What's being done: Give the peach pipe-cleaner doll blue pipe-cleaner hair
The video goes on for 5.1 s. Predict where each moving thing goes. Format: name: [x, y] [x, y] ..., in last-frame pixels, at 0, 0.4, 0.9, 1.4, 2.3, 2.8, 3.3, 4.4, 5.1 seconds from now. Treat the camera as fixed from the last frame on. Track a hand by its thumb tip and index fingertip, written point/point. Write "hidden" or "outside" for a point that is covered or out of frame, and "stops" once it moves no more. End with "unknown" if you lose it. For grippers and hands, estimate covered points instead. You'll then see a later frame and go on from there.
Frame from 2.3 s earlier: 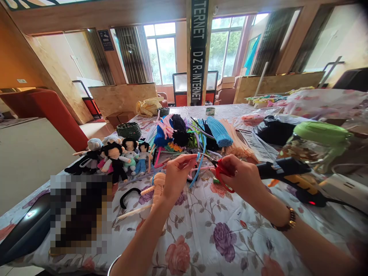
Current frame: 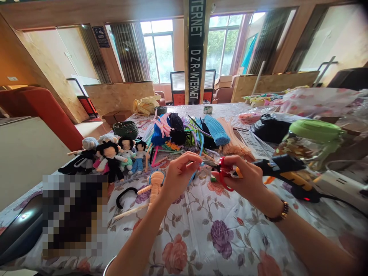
red-handled scissors: [221, 170] [221, 170] [221, 170] [220, 170] [214, 173] [209, 177] [206, 176] stops
short blue pipe-cleaner piece: [202, 163] [202, 163] [202, 163] [202, 163] [197, 154] [194, 158] [192, 160] [191, 160] [186, 155]
left hand: [201, 162]/[202, 166] [202, 163]/[202, 167] [202, 163]/[202, 167] [201, 162]/[203, 166] [195, 156]/[193, 154] [194, 160]/[193, 159] [192, 160]/[192, 161] [188, 162]/[191, 164] [182, 156]/[186, 160]
right hand: [214, 170]/[222, 165] [214, 171]/[221, 166] [214, 171]/[221, 166] [213, 172]/[222, 166] [203, 174]/[208, 174] [201, 175]/[206, 183] [202, 177]/[204, 186] [202, 181]/[205, 183] [197, 173]/[202, 184]

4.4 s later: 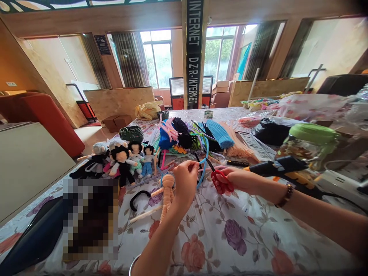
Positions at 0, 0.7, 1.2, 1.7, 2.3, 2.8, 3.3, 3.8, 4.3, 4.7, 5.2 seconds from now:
red-handled scissors: [217, 176] [214, 178] [216, 191] [224, 189] stops
peach pipe-cleaner doll: [167, 195] [167, 195] [167, 195] [167, 195] [167, 195] [165, 200] [173, 179] [200, 178] [214, 180] [223, 175] [218, 174]
short blue pipe-cleaner piece: [201, 162] [197, 157] [200, 159] [213, 165] [220, 162] [216, 160] [213, 161] [214, 161] [213, 162] [218, 155] [219, 156]
left hand: [199, 164]/[202, 166] [194, 158]/[197, 162] [197, 158]/[197, 165] [211, 168]/[212, 173] [208, 165]/[203, 162] [172, 184]/[166, 175] [175, 168]/[164, 157] [206, 163]/[195, 154] [217, 169]/[206, 151] [223, 171]/[211, 149] [218, 166]/[208, 145]
right hand: [213, 181]/[216, 184] [208, 174]/[212, 184] [216, 186]/[221, 195] [213, 167]/[211, 170] [220, 162]/[216, 166] [215, 164]/[213, 170] [213, 166]/[211, 170] [216, 166]/[214, 170] [214, 168]/[214, 171] [221, 160]/[220, 164] [222, 161]/[221, 161]

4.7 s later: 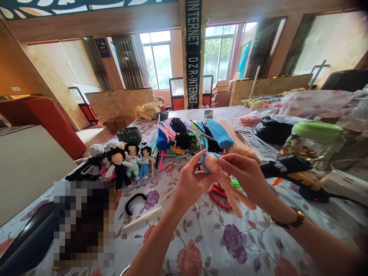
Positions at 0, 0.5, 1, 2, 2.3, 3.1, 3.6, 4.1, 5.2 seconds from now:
peach pipe-cleaner doll: [220, 177] [215, 177] [217, 179] [216, 181] stops
short blue pipe-cleaner piece: [216, 156] [216, 157] [215, 157] [213, 161] [214, 161] [215, 162] stops
right hand: [218, 161]/[217, 166] [219, 163]/[218, 162] [220, 164]/[217, 159] [220, 167]/[212, 160] [220, 167]/[213, 162] [221, 170]/[217, 160] stops

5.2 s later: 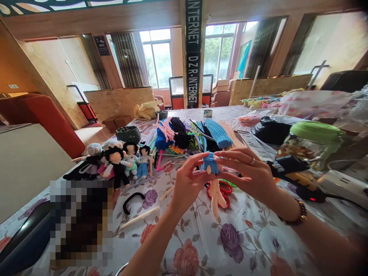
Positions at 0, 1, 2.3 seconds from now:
peach pipe-cleaner doll: [214, 183] [214, 182] [198, 170]
short blue pipe-cleaner piece: [213, 164] [213, 164] [225, 170]
left hand: [217, 175]/[209, 155] [217, 176]/[209, 157] [194, 158]/[184, 147]
right hand: [218, 171]/[215, 162] [220, 170]/[213, 160] [226, 176]/[223, 166]

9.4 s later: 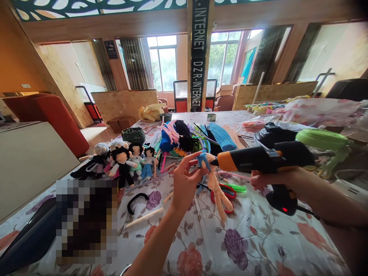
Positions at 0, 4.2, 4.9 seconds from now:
peach pipe-cleaner doll: [212, 179] [199, 169] [203, 167]
left hand: [211, 167]/[203, 153] [186, 163]/[182, 158] [189, 162]/[184, 157]
right hand: [249, 178]/[255, 182] [234, 189]/[236, 197] [228, 187]/[231, 196]

